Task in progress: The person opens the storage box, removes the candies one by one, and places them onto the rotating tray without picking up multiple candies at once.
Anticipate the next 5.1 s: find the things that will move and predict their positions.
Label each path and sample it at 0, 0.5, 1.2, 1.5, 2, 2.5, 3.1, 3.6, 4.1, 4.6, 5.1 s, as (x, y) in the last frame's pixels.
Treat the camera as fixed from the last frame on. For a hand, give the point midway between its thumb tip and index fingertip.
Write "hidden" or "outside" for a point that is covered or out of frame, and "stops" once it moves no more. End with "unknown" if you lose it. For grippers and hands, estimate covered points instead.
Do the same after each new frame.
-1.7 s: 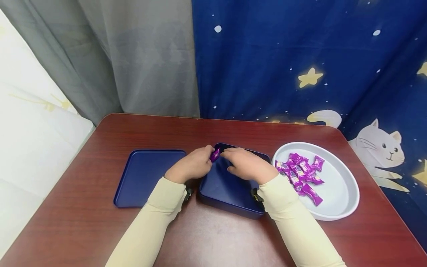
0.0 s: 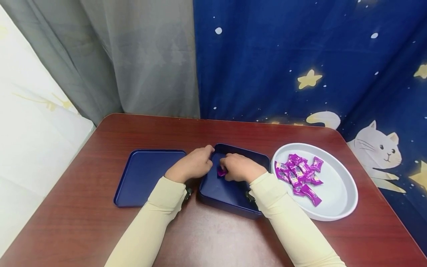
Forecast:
purple wrapped candy: (222, 172) (224, 170) (225, 168) (228, 166) (229, 167) (232, 169) (239, 165) (249, 161) (271, 155) (283, 157) (293, 160)
right hand: (223, 175) (224, 174) (221, 168) (224, 166) (224, 166) (228, 167) (235, 164) (246, 159) (269, 154) (281, 156) (292, 163)

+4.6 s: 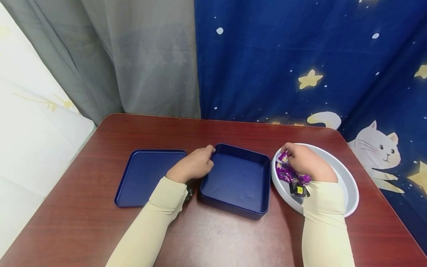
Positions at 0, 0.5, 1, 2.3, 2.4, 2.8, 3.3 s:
purple wrapped candy: (284, 156) (294, 160) (298, 160) (300, 159) (299, 159) (299, 159) (295, 158)
right hand: (281, 156) (292, 162) (298, 164) (297, 161) (295, 161) (293, 161) (289, 161)

